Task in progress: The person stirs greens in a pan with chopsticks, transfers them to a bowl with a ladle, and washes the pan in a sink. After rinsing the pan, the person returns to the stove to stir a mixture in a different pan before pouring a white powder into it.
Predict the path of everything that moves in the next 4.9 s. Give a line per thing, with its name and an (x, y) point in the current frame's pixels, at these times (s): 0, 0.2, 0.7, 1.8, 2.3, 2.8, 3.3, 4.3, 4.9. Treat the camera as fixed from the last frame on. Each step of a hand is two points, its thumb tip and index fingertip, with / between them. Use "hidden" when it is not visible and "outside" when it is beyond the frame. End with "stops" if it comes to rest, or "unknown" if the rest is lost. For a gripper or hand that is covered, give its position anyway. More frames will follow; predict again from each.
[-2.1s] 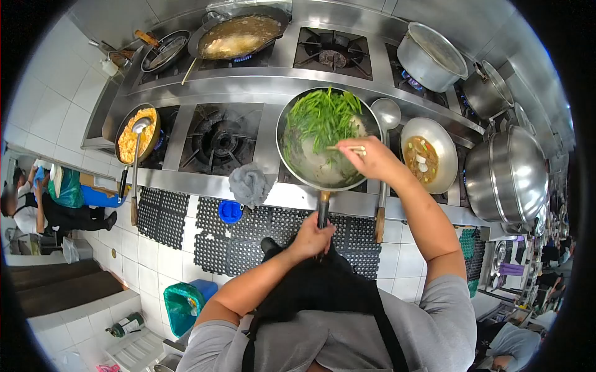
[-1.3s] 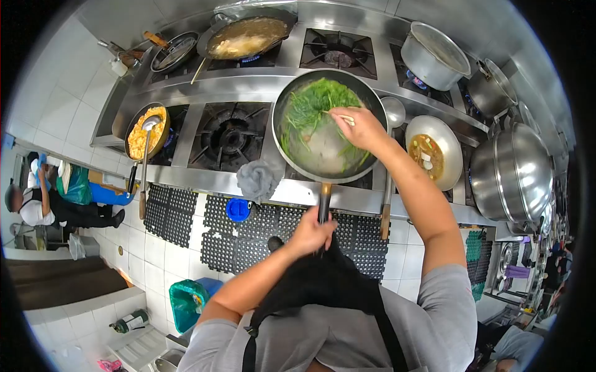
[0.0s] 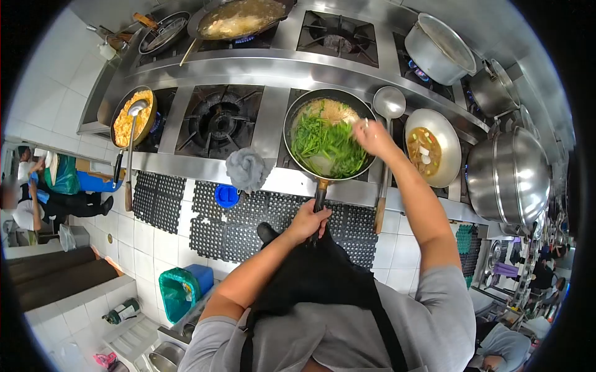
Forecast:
black frying pan with greens: (330, 134) (331, 134) (330, 134) (337, 135) (333, 135) (324, 136) (324, 136) (312, 124) (312, 124)
pair of wooden chopsticks: (359, 128) (330, 141) (339, 152) (367, 115) (344, 118) (355, 122) (359, 144) (341, 164) (341, 164)
left hand: (330, 210)/(325, 210) (332, 205)/(328, 209) (328, 204)/(325, 208) (329, 201)/(328, 209) (330, 200)/(329, 208) (326, 198)/(325, 207) (320, 199)/(319, 206) (180, 236)/(189, 231) (148, 280)/(152, 282)
right hand: (355, 127)/(355, 130) (324, 138)/(321, 140) (333, 150)/(330, 152) (360, 118)/(361, 123) (340, 115)/(337, 115) (346, 115)/(343, 119) (358, 142)/(356, 138) (191, 183)/(187, 171) (125, 50)/(128, 50)

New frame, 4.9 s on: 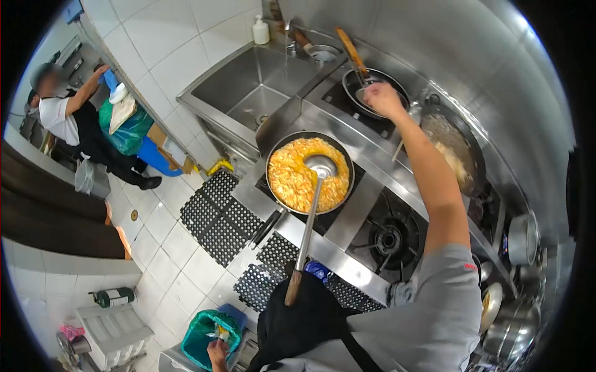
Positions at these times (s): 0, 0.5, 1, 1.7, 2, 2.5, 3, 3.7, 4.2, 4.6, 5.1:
wire mesh skimmer with metal handle: (365, 86) (351, 73) (332, 58) (305, 101) (332, 264) (437, 261) (503, 189) (486, 175) (482, 166) (471, 170) (470, 163)
left hand: (218, 336)/(220, 338) (222, 365)/(226, 369) (206, 324)/(204, 327) (182, 279)/(188, 275) (284, 306)/(334, 294) (406, 327)/(398, 321) (441, 321)/(443, 304) (260, 338)/(259, 339) (261, 310)/(261, 312) (252, 333)/(251, 335) (263, 321)/(261, 324)
right hand: (367, 93)/(366, 94) (353, 75)/(357, 72) (362, 87)/(355, 78) (355, 92)/(347, 88) (370, 263)/(364, 260) (385, 366)/(394, 342) (495, 243)/(492, 244) (491, 213)/(488, 218) (493, 211)/(491, 216) (477, 204)/(476, 211) (484, 201)/(484, 209)

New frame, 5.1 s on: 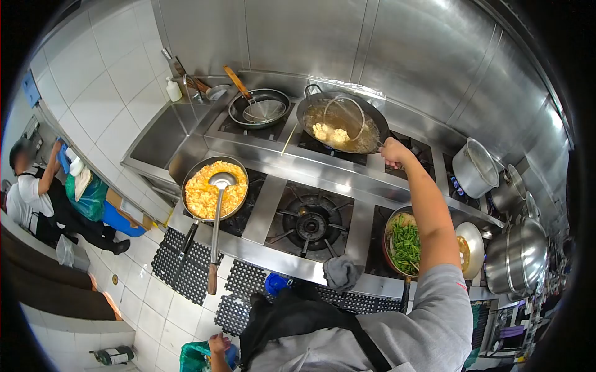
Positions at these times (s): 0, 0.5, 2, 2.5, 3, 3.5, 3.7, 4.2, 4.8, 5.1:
black frying pan with greens: (404, 243) (404, 243) (404, 243) (404, 243) (404, 243) (415, 251) (413, 261) (419, 254) stops
pair of wooden chopsticks: (419, 270) (419, 270) (419, 270) (419, 270) (419, 270) (422, 261) (419, 268) (416, 267) (450, 249) (423, 272)
wire mesh skimmer with metal handle: (351, 124) (339, 109) (342, 143) (328, 148) stops
left hand: (223, 332)/(223, 335) (227, 338)/(228, 341) (243, 346)/(243, 350) (268, 326)/(265, 329) (393, 306)/(393, 310) (417, 310)/(415, 317) (423, 319)/(421, 320) (417, 317)/(414, 316) (400, 322)/(397, 318) (396, 319)/(394, 315)
right hand: (379, 148)/(384, 155) (378, 147)/(378, 146) (334, 181)/(336, 188) (438, 341)/(442, 328) (433, 293)/(439, 279) (436, 266)/(433, 263) (435, 269)/(432, 268) (430, 268)/(428, 267) (455, 249)/(455, 250) (436, 268)/(435, 269)

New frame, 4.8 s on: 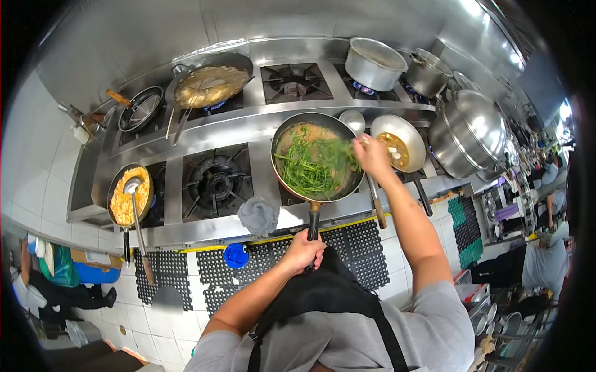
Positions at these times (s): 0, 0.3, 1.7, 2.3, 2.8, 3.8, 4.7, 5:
black frying pan with greens: (318, 158) (315, 159) (339, 144) (334, 146) (327, 144) (320, 162) (315, 156) (310, 153)
pair of wooden chopsticks: (359, 144) (334, 179) (352, 129) (354, 161) (374, 160) (393, 150) (347, 89) (338, 97)
left hand: (325, 243)/(319, 239) (322, 241)/(317, 237) (359, 223)/(357, 222) (354, 219)/(351, 218) (347, 223)/(342, 220) (336, 236)/(331, 235) (335, 234)/(330, 231) (338, 231)/(332, 228)
right hand: (356, 139)/(358, 141) (336, 168)/(337, 169) (352, 133)/(353, 132) (355, 158)/(354, 156) (389, 150)/(387, 151) (409, 159)/(405, 155) (345, 96)/(346, 93) (341, 107)/(335, 99)

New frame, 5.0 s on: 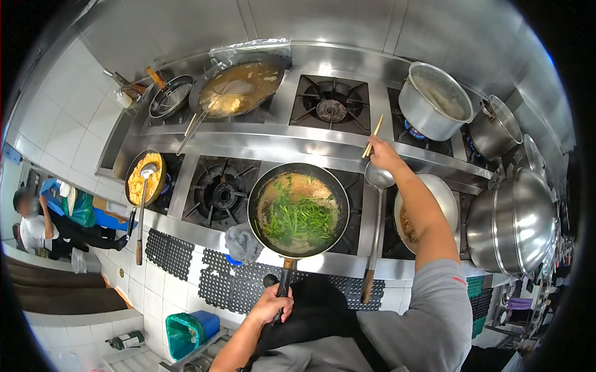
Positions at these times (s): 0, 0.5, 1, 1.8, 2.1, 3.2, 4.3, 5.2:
black frying pan with greens: (298, 210) (299, 217) (285, 249) (322, 243) (323, 239) (312, 253) (339, 233) (348, 233)
long steel ladle with wooden grip: (378, 223) (378, 223) (360, 267) (361, 294) (363, 293) (345, 299) (369, 302) (369, 298)
left hand: (292, 300)/(288, 295) (277, 299)/(273, 296) (265, 311)/(262, 307) (318, 317)/(315, 314) (316, 308)/(313, 306) (299, 318)/(296, 317) (313, 313)/(310, 310) (318, 314)/(317, 311)
right hand: (373, 150)/(370, 137) (375, 271)/(384, 267) (343, 344)/(347, 339) (379, 366)/(380, 351) (381, 359)/(379, 351) (338, 363)/(338, 361) (349, 357)/(349, 357) outside/(378, 371)

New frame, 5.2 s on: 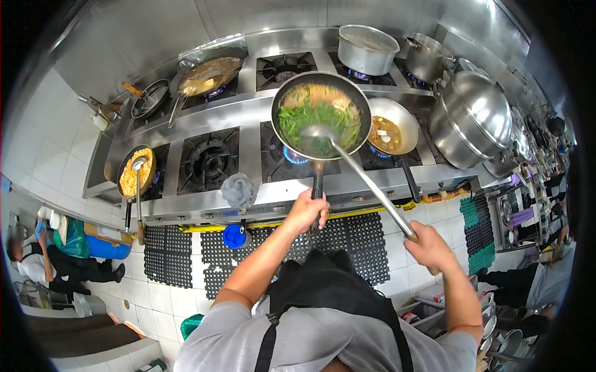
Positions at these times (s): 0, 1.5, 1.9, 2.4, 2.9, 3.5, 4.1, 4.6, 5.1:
black frying pan with greens: (321, 116) (321, 128) (318, 132) (308, 129) (309, 143) (302, 143) (302, 120) (300, 128) (295, 125)
long steel ladle with wooden grip: (363, 177) (368, 184) (365, 180) (353, 188) (345, 191) (346, 190) (361, 159) (347, 167) (344, 157)
left hand: (325, 206)/(323, 203) (322, 206)/(319, 203) (322, 208)/(319, 205) (305, 217)/(303, 212) (306, 228)/(302, 224) (306, 227)/(304, 221) (327, 191)/(324, 189) (313, 199)/(310, 197) (317, 199)/(313, 197)
right hand: (407, 246)/(410, 242) (419, 249)/(422, 247) (414, 245)/(419, 243) (405, 239)/(408, 230) (400, 237)/(402, 230) (404, 233)/(403, 223) (422, 200)/(418, 195) (401, 208)/(397, 200) (396, 200)/(394, 192)

